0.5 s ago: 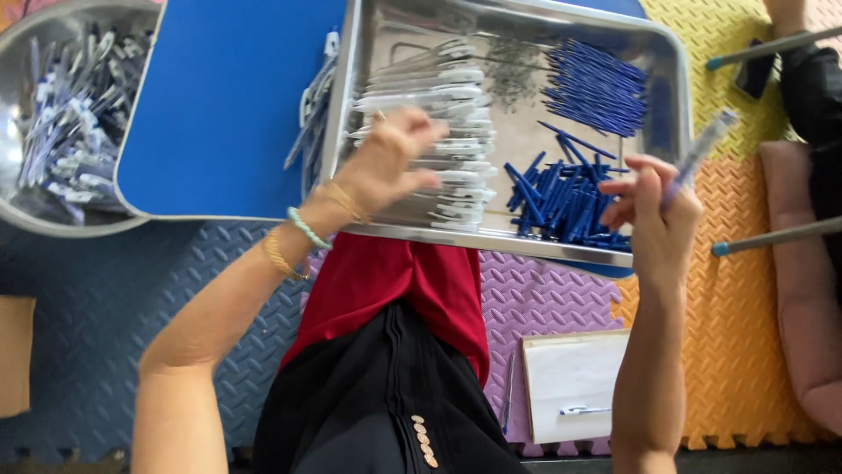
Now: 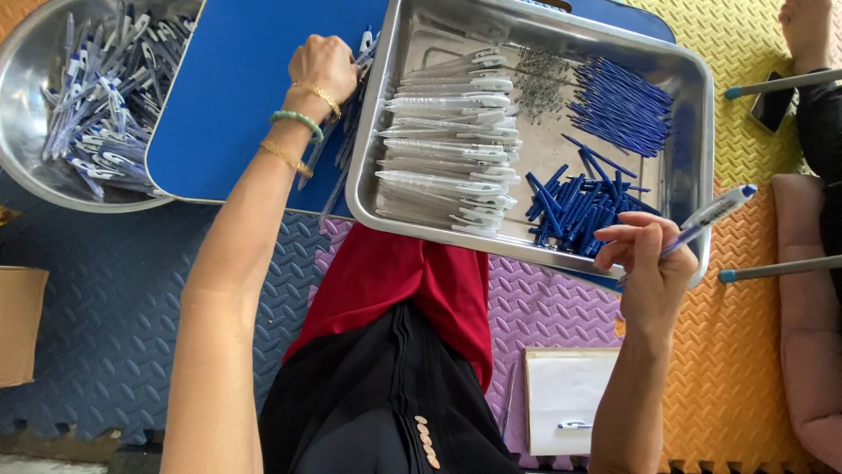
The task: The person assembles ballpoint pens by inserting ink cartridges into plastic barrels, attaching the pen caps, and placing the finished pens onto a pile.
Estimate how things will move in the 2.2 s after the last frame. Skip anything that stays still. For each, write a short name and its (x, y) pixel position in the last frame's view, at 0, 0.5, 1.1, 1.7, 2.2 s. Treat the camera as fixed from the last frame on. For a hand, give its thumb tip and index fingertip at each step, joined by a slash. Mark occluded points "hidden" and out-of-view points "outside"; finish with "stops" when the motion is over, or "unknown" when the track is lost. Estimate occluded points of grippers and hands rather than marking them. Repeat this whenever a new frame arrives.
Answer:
blue ballpoint pen with clear barrel and white clip: (692, 230) (686, 263) (592, 239) (556, 226) (562, 226)
blue ballpoint pen with clear barrel and white clip: hidden (354, 79) (432, 192) (449, 218) (459, 227)
left hand: (355, 71)/(344, 83) (360, 146)/(374, 128) (431, 210)/(447, 189) (446, 223)/(469, 198) (457, 236)/(476, 200)
right hand: (653, 223)/(617, 222) (664, 262)/(601, 256) (505, 225)/(515, 220) (487, 210)/(498, 206) (500, 213)/(507, 208)

